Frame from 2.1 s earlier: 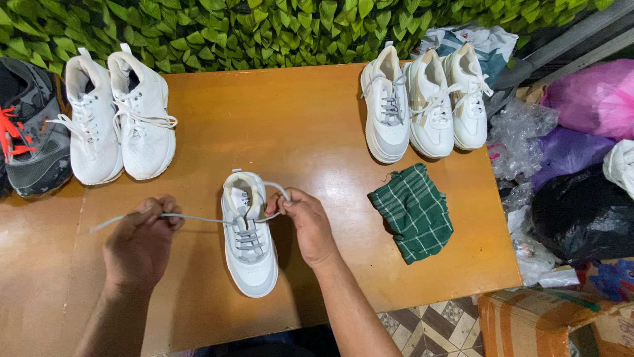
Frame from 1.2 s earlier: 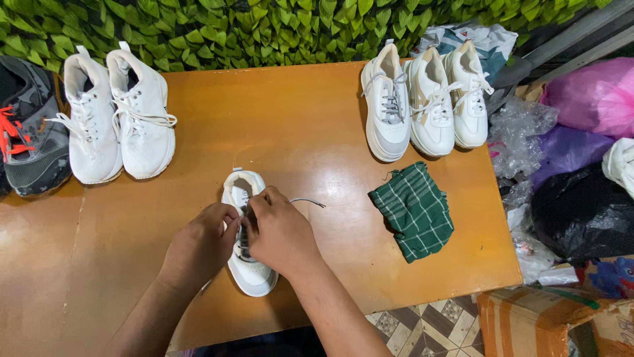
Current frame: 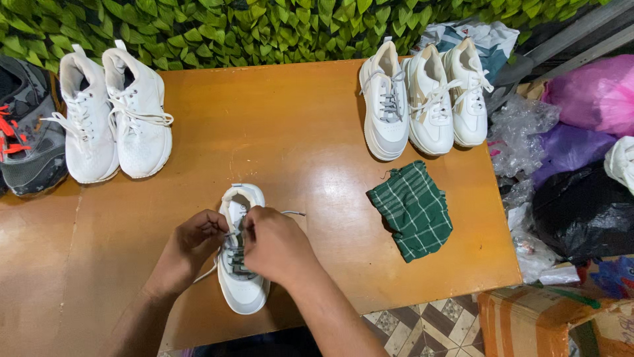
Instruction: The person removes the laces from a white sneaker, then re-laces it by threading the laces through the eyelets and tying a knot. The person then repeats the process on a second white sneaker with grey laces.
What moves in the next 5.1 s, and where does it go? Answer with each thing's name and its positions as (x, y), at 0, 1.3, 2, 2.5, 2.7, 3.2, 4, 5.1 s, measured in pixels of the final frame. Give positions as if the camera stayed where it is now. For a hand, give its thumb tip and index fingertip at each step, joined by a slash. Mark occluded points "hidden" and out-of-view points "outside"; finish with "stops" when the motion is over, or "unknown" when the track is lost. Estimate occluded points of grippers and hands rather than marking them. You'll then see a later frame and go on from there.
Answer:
grey shoelace: (236, 244) (245, 251) (242, 248) (248, 245) (249, 245) (253, 264) (255, 261) (249, 181)
left hand: (224, 236)/(228, 230) (236, 240)/(239, 241) (217, 229)/(227, 229) (242, 240)/(239, 229) (247, 244)/(241, 226) (244, 249)/(240, 230) (248, 244)/(241, 238) (250, 250)/(241, 234)
right hand: (253, 241)/(254, 230) (247, 232)/(254, 241) (256, 227)/(241, 216) (243, 219)/(266, 225) (245, 203)/(258, 208) (248, 224)/(254, 220) (248, 218)/(251, 211) (243, 220)/(243, 212)

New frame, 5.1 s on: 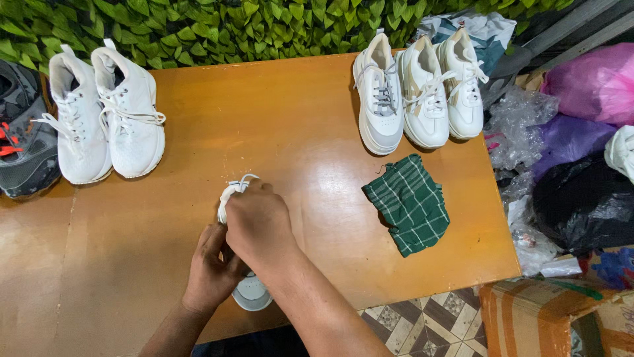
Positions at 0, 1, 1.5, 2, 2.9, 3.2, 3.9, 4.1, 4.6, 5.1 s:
white sneaker with grey trim: (248, 248) (251, 251) (248, 241) (246, 238) (246, 237) (246, 239) (247, 237) (246, 237) (249, 245) (244, 234)
grey shoelace: (245, 180) (249, 220) (251, 238) (250, 232) (248, 232) (249, 237) (254, 233) (253, 232) (245, 236) (245, 236)
left hand: (247, 250)/(238, 233) (246, 247)/(239, 236) (239, 235)/(242, 225) (210, 215)/(219, 213) (195, 216)/(200, 188) (236, 229)/(246, 211) (232, 202)/(228, 202) (199, 192)/(201, 194) (216, 281)/(211, 261) (242, 268)/(218, 241)
right hand: (239, 220)/(239, 212) (222, 191)/(218, 199) (242, 259)/(268, 228) (235, 267)/(263, 231) (234, 270)/(261, 232) (234, 270)/(261, 232) (234, 269)/(259, 231) (237, 270)/(262, 232) (267, 265)/(279, 241) (261, 255)/(273, 235)

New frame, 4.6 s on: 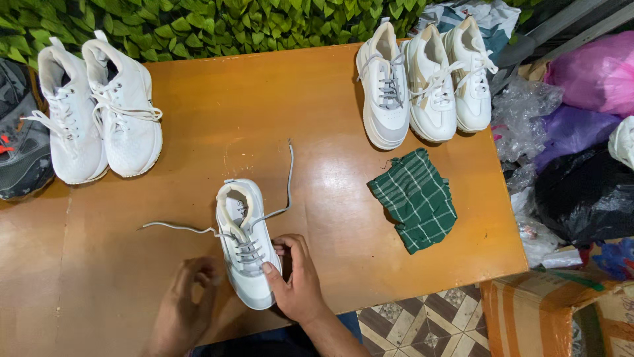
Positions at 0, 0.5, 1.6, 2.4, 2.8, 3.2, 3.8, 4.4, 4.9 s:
white sneaker with grey trim: (247, 244) (242, 232) (237, 228) (239, 227) (238, 228) (245, 227) stops
grey shoelace: (245, 241) (245, 241) (232, 225) (233, 223) (231, 222) (238, 224) (240, 231) (246, 232) (241, 221)
left hand: (215, 280)/(209, 260) (241, 266)/(215, 240) (238, 259)/(218, 229) (236, 258)/(217, 229) (240, 262)/(217, 231) (238, 260)/(221, 230) (236, 258)/(222, 230) (234, 258)/(222, 230) (245, 266)/(235, 236)
right hand: (267, 263)/(278, 239) (259, 253)/(271, 233) (237, 252)/(243, 227) (237, 254)/(240, 224) (235, 240)/(240, 231) (246, 245)/(248, 235) (252, 283)/(256, 278) (252, 288)/(252, 282) (233, 260)/(237, 249)

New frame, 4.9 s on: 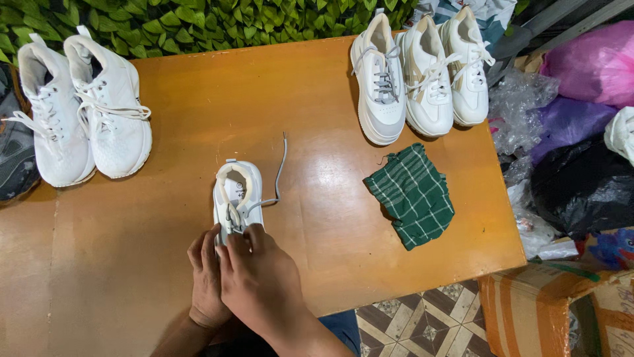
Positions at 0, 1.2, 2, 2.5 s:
white sneaker with grey trim: (240, 226) (232, 208) stops
grey shoelace: (236, 220) (237, 207) (234, 209) (238, 219)
left hand: (241, 266)/(230, 235) (229, 241)/(212, 213) (228, 242)/(221, 215) (244, 239)/(230, 227)
right hand: (228, 260)/(233, 249) (240, 209)/(253, 205) (240, 214)/(250, 218) (231, 275)/(236, 268)

